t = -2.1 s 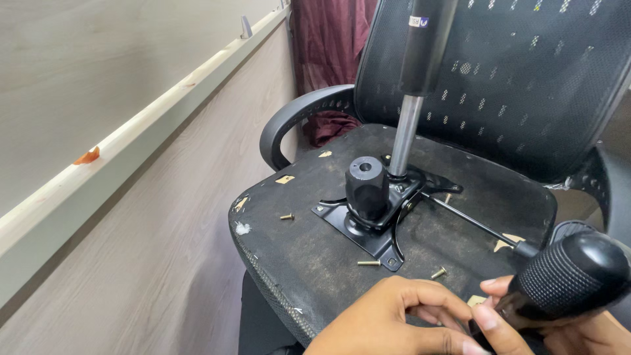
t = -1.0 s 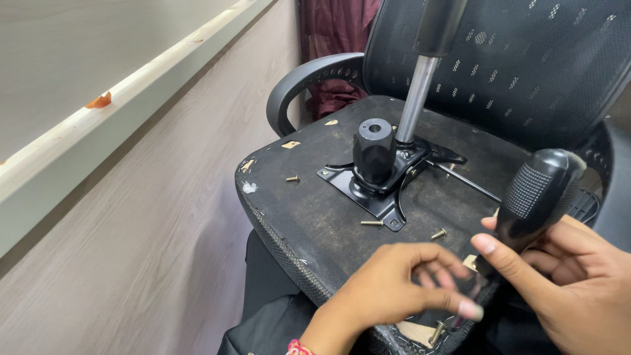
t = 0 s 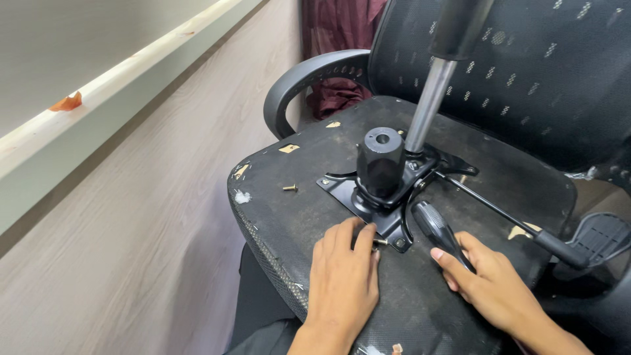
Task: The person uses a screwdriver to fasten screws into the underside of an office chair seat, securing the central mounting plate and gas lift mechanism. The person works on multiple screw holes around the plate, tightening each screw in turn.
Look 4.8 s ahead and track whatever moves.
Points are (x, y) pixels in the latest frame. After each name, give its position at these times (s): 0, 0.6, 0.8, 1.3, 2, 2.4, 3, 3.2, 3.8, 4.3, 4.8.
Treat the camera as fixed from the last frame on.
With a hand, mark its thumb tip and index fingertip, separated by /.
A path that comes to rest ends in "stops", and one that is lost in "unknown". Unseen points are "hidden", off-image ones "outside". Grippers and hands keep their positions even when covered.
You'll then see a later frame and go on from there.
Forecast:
black-handled screwdriver: (454, 251) (458, 250) (463, 252) (484, 257) outside outside (600, 231) (583, 208) (568, 180) (574, 174) (578, 241)
black chair seat with mounting plate and gas lift: (399, 199) (401, 195) (405, 197) (432, 205) (465, 210) (476, 214) (467, 215) (462, 214) (481, 226) (482, 233) (482, 233)
brass screw: (506, 321) (506, 321) (506, 321) (506, 321) (506, 321) (506, 321) (506, 321) (506, 321) (506, 321) (506, 321) (492, 329)
left hand: (378, 256)/(372, 224) (416, 270)/(360, 206) (418, 274)/(364, 211) (426, 271)/(377, 213) (428, 264)/(392, 216) (412, 242)/(377, 206) (403, 253)/(363, 227) (390, 242)/(352, 223) (470, 281)/(447, 248) (433, 282)/(438, 251) (490, 294)/(490, 277)
right hand: (432, 251)/(445, 262) (438, 248)/(448, 262) (442, 249)/(451, 264) (460, 243)/(464, 259) outside/(602, 183) outside/(600, 228) (598, 216)/(586, 238) (591, 194)/(561, 212) (540, 174)/(529, 199) (550, 164)/(534, 178) (551, 236)/(570, 270)

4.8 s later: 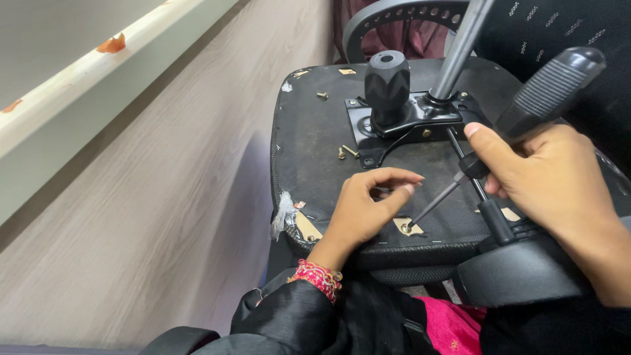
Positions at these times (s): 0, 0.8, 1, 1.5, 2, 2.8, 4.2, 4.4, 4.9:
black-handled screwdriver: (498, 143) (462, 143) (457, 139) (455, 135) (448, 136) (447, 135) (453, 131) (456, 134) (450, 141)
left hand: (408, 189)/(417, 179) (432, 207)/(431, 204) (429, 208)/(430, 204) (433, 206)/(426, 206) (434, 208)/(422, 209) (430, 206)/(426, 208) (427, 202)/(436, 200) (429, 208)/(432, 204) (436, 219)/(423, 212)
right hand: (467, 130)/(488, 177) (430, 144)/(441, 142) (439, 152)/(453, 123) (437, 147)/(445, 130) (483, 87)/(432, 119) (412, 151)/(420, 145) (445, 150)/(439, 124) (440, 156)/(436, 133) (437, 169)/(433, 143)

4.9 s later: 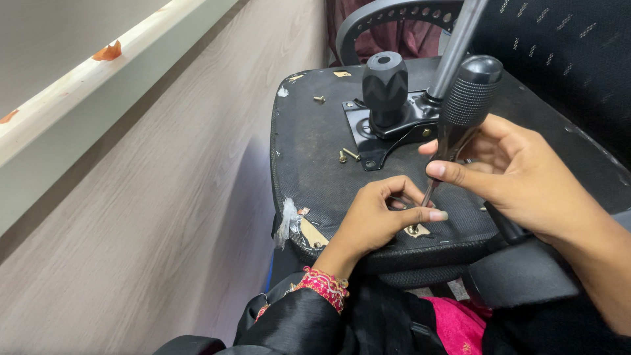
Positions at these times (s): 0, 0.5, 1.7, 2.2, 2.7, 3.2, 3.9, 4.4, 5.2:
left hand: (439, 218)/(426, 212) (431, 207)/(428, 205) (438, 219)/(439, 212) (438, 221)/(421, 215) (443, 222)/(433, 215) (430, 211)/(438, 207) (440, 222)/(425, 214) (435, 217)/(441, 210) (436, 214)/(443, 205)

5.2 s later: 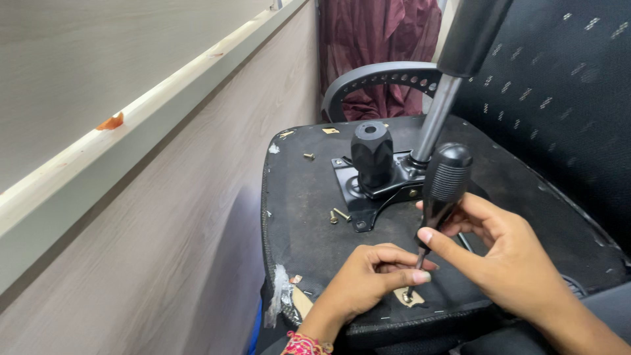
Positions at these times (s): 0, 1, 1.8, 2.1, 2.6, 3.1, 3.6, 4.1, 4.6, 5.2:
left hand: (422, 278)/(428, 267) (423, 285)/(426, 269) (425, 282)/(425, 262) (423, 282)/(426, 272) (420, 283)/(418, 276) (420, 284)/(412, 275) (423, 287)/(414, 278) (422, 285)/(422, 275) (420, 287)/(418, 276) (423, 287)/(407, 277)
right hand: (427, 239)/(424, 211) (424, 237)/(422, 210) (421, 235)/(427, 208) (422, 237)/(426, 212) (419, 246)/(424, 222) (420, 243)/(420, 221) (417, 246)/(422, 222) (422, 243)/(419, 212) (417, 252)/(421, 224) (417, 254)/(417, 223)

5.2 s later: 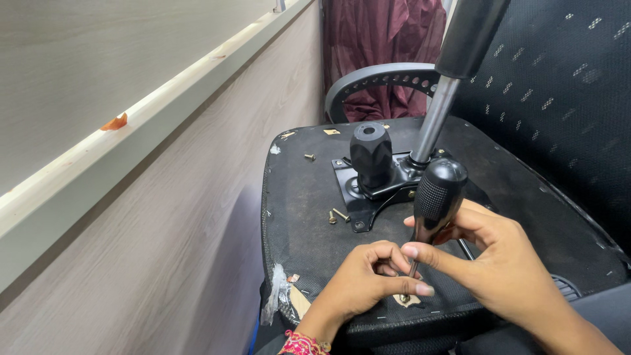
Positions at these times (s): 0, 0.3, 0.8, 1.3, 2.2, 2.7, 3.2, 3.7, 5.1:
black-handled screwdriver: (429, 223) (427, 212) (426, 212) (425, 217) (424, 218) (430, 212) (436, 214) (429, 219) (436, 212)
left hand: (422, 288)/(406, 278) (420, 285)/(426, 272) (417, 282)/(420, 271) (414, 284)/(415, 274) (418, 285)/(422, 277) stops
right hand: (415, 255)/(416, 224) (421, 242)/(418, 211) (414, 250)/(419, 222) (415, 252)/(411, 225) (419, 254)/(411, 223) (418, 243)/(422, 222) (421, 245)/(420, 223) (418, 250)/(415, 222) (421, 236)/(411, 213)

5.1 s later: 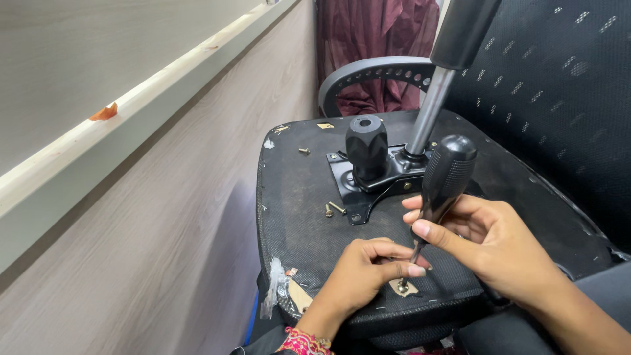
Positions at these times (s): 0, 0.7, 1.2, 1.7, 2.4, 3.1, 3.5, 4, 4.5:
black-handled screwdriver: (435, 204) (439, 204) (436, 209) (438, 202) (435, 212) (438, 209) (444, 210) (439, 216) (441, 216)
left hand: (417, 273)/(423, 266) (418, 272)/(420, 262) (423, 276)/(409, 267) (422, 279)/(427, 269) (421, 283)/(418, 275) (424, 278)/(415, 273) (426, 282)/(413, 276) (427, 291)/(408, 277) (426, 285)/(414, 271)
right hand: (421, 229)/(410, 206) (424, 226)/(424, 207) (419, 236)/(411, 204) (434, 228)/(422, 192) (429, 244)/(430, 213) (422, 238)/(427, 207) (431, 235)/(430, 202) (431, 240)/(420, 198) (426, 240)/(426, 215)

